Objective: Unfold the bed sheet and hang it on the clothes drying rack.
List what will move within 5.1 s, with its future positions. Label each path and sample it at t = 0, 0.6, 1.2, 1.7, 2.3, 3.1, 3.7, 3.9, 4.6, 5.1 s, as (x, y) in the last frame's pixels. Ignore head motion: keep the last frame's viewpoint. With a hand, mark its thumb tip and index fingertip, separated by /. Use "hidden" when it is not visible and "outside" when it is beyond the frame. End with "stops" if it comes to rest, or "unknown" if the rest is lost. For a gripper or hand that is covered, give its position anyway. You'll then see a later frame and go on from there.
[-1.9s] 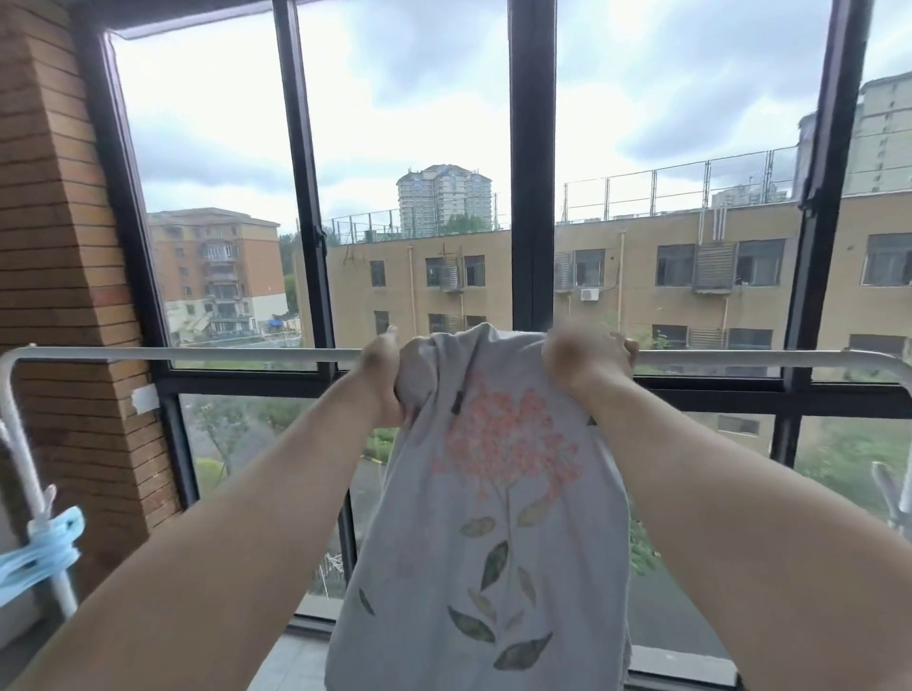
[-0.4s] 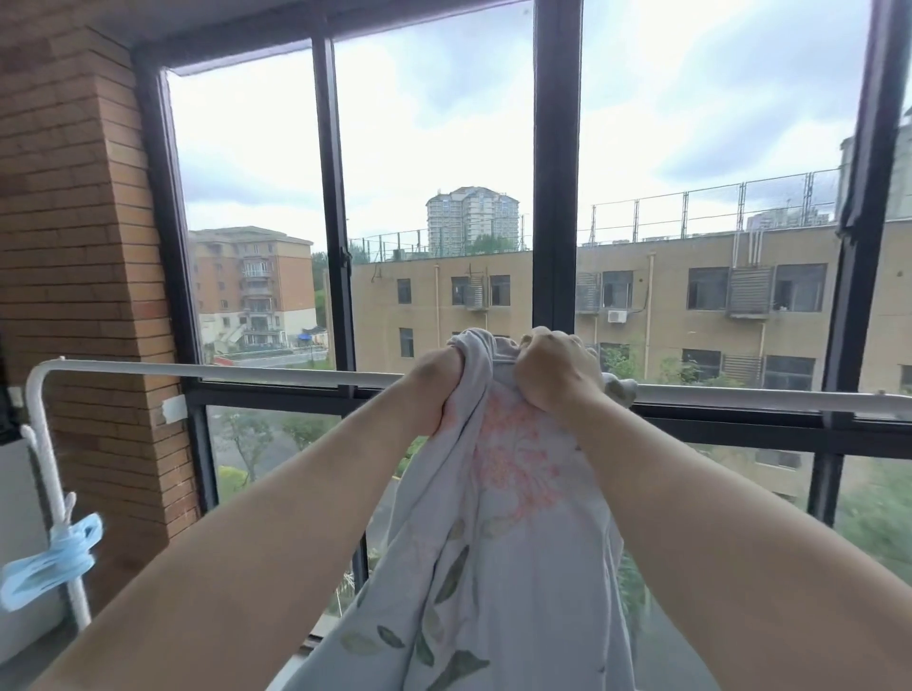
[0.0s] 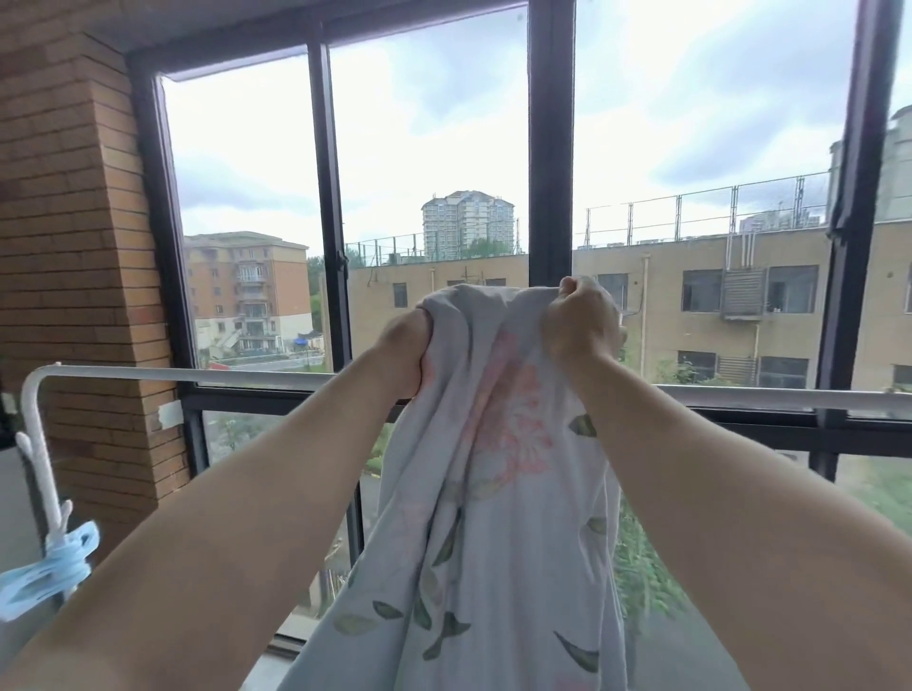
floral bed sheet: (484, 492) (475, 474) (456, 517) (458, 519) (447, 498) (492, 518) (471, 493) (456, 479) (500, 509) (482, 501)
left hand: (440, 316)/(451, 326) (279, 266)/(293, 300) (373, 408)/(395, 419) (361, 396)/(381, 396) (311, 300)/(330, 322) (428, 439)/(435, 443) (305, 309)/(311, 325) (302, 274)/(318, 292) (425, 449)/(440, 452) (356, 352)/(370, 373)
right hand: (572, 282)/(561, 292) (661, 281)/(665, 292) (433, 367)/(437, 365) (470, 368)/(457, 370) (529, 336)/(528, 332) (422, 377)/(421, 386) (504, 330)/(509, 320) (495, 329)/(515, 319) (420, 373)/(429, 392) (464, 338)/(457, 350)

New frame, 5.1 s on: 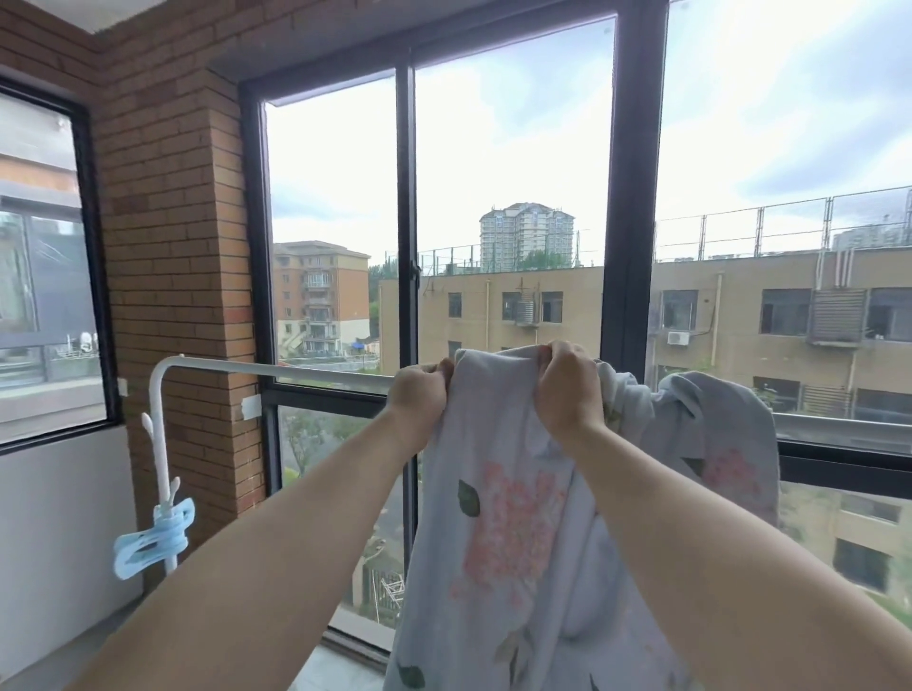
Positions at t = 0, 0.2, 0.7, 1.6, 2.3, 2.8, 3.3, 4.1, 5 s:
floral bed sheet: (570, 520) (555, 502) (567, 523) (533, 550) (538, 497) (438, 476) (439, 426) (524, 508) (456, 478)
left hand: (447, 361)/(461, 381) (420, 305)/(428, 323) (420, 381)/(450, 384) (422, 480)/(446, 448) (472, 430)/(476, 439) (460, 378)/(463, 379) (458, 286)/(464, 291) (553, 401)/(566, 405) (496, 352)/(483, 361)
right hand: (555, 353)/(546, 365) (593, 352)/(579, 353) (587, 374)/(583, 366) (413, 514)/(443, 500) (479, 429)/(490, 423) (503, 381)/(509, 379) (484, 272)/(464, 273) (600, 427)/(609, 399) (513, 377)/(514, 397)

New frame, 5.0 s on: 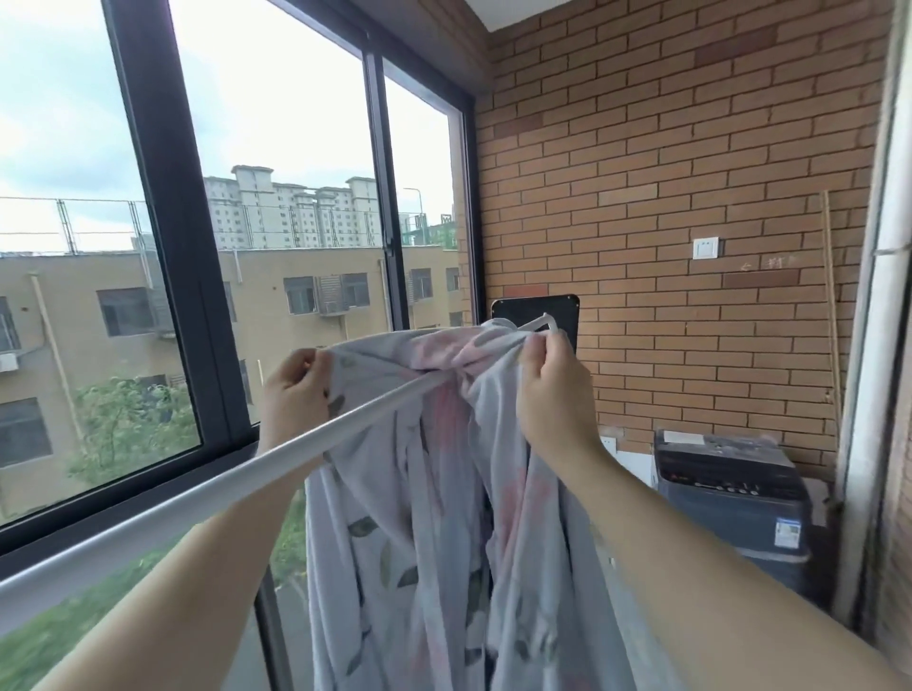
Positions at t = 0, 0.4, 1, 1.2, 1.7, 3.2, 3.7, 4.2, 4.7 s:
floral bed sheet: (456, 506) (457, 449) (477, 482) (477, 508) (456, 471) (307, 672) outside outside hidden
left hand: (324, 351)/(342, 364) (319, 285)/(332, 289) (375, 406)/(383, 430) (438, 422)/(430, 425) (363, 344)/(376, 347) (134, 518)/(149, 467) outside unknown
right hand: (534, 334)/(526, 357) (546, 240)/(543, 257) (507, 378)/(520, 389) (468, 409)/(490, 404) (483, 311)/(460, 311) (248, 483)/(231, 462) outside outside unknown

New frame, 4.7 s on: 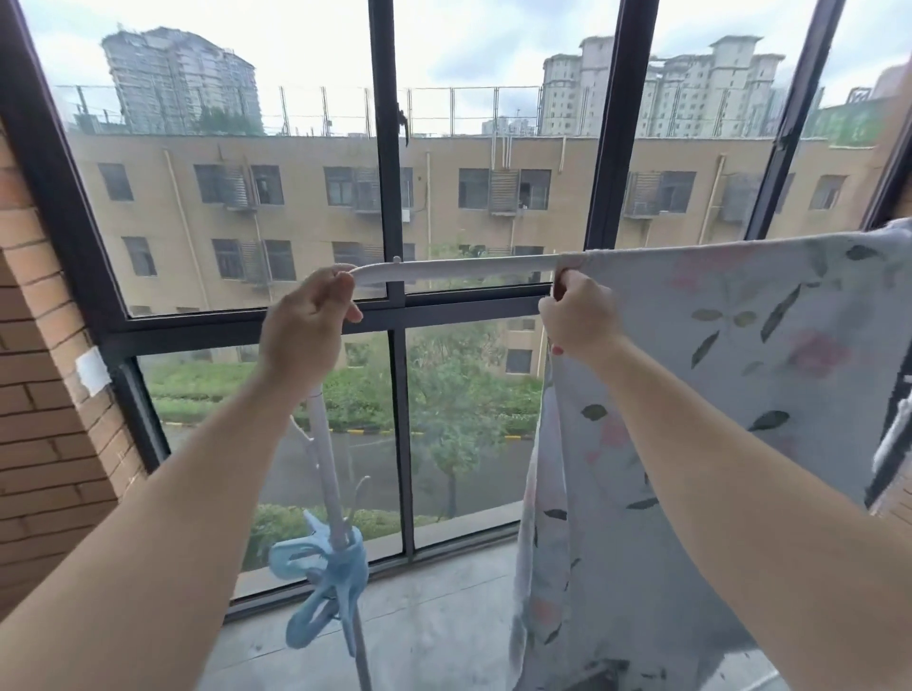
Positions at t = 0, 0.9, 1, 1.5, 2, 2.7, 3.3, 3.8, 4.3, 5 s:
floral bed sheet: (684, 470) (531, 499) (605, 440) (605, 440) (605, 440) (568, 418) (539, 414) (521, 417) (508, 416) (541, 412)
left hand: (340, 275)/(355, 270) (364, 267)/(365, 253) (423, 272)/(414, 242) (753, 303)/(761, 281) (826, 263)/(825, 245) (759, 243)/(734, 263) (673, 243)/(624, 270) (588, 241)/(542, 275) (563, 247)/(527, 273) (695, 248)/(647, 242)
right hand: (557, 300)/(551, 311) (401, 322)/(411, 329) (446, 316)/(460, 326) (841, 323)/(839, 340) (874, 288)/(869, 303) (806, 212)/(781, 252) (772, 231)/(752, 262) (703, 234)/(690, 269) (641, 240)/(622, 265) (708, 224)/(688, 236)

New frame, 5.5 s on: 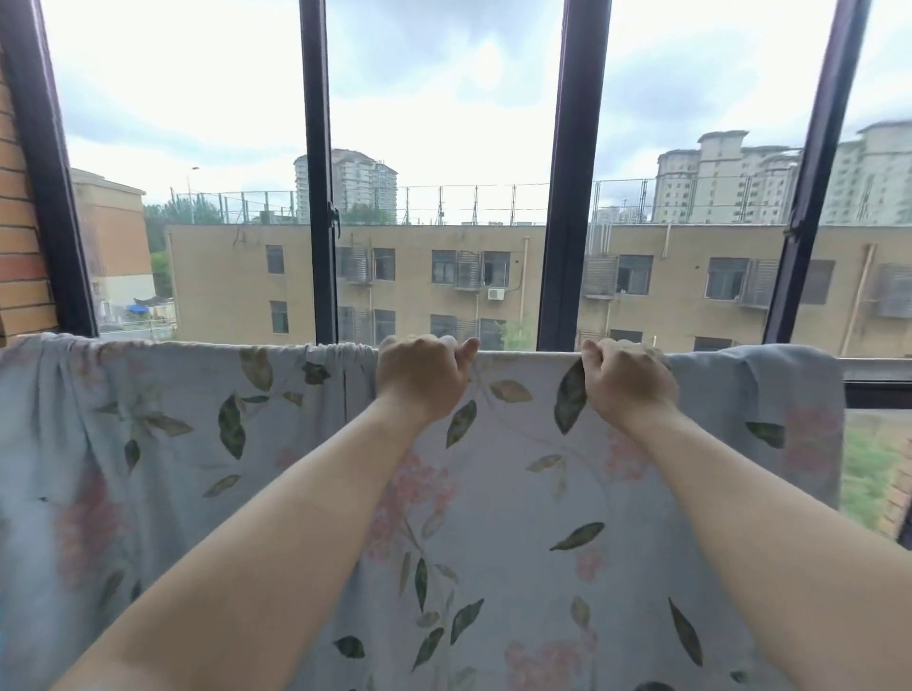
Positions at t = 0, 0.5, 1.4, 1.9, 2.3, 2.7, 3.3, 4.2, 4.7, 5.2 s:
floral bed sheet: (442, 513) (414, 518) (471, 505) (499, 512) (496, 524) (495, 519) (521, 520) (603, 512) (681, 519) (760, 508)
left hand: (470, 337)/(445, 368) (421, 329)/(414, 343) (592, 349)/(570, 335) (591, 348)/(593, 357) (580, 356)/(609, 348) (611, 350)/(599, 362) (570, 360)/(588, 365) (666, 333)/(679, 316) (715, 341)/(709, 331) (796, 330)/(791, 339)
right hand: (595, 339)/(601, 363) (463, 333)/(463, 366) (655, 338)/(651, 328) (779, 375)/(792, 401) (748, 380)/(696, 382) (711, 369)/(666, 388) (743, 326)/(730, 330) (825, 333)/(814, 334) outside/(900, 317) outside

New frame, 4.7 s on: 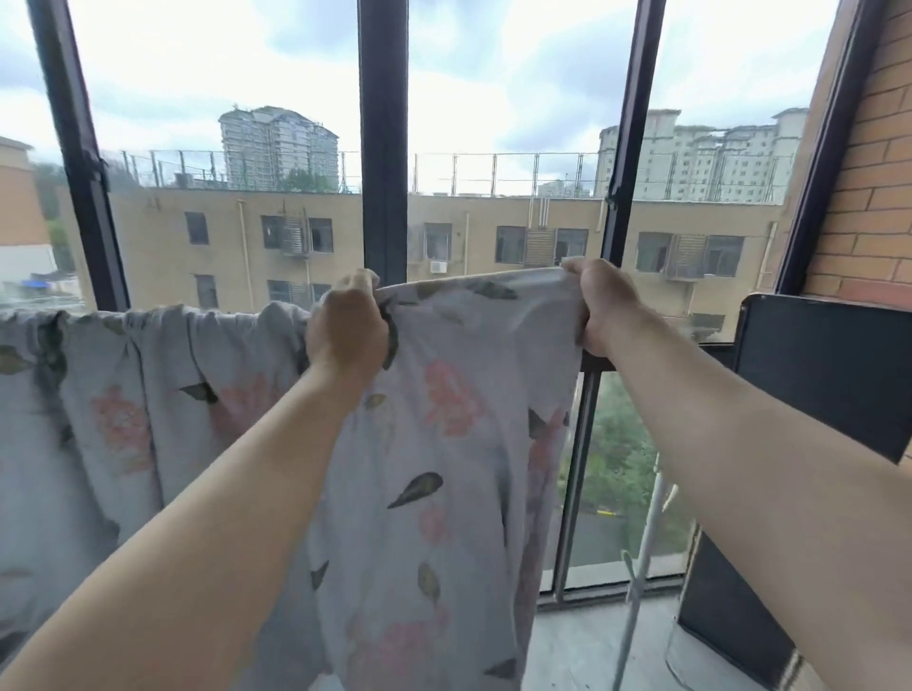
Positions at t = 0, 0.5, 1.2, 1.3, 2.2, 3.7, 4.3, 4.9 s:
floral bed sheet: (342, 492) (417, 474) (487, 460) (490, 466) (409, 512) (416, 570) outside outside
left hand: (359, 301)/(367, 290) (446, 288)/(450, 298) (543, 311)/(532, 329) (545, 313)/(537, 327) (410, 604)/(391, 578) outside outside outside
right hand: (557, 271)/(551, 274) (629, 228)/(633, 230) (710, 301)/(699, 304) (710, 300)/(697, 301) (586, 514)/(598, 502) (521, 644)/(527, 672) outside outside

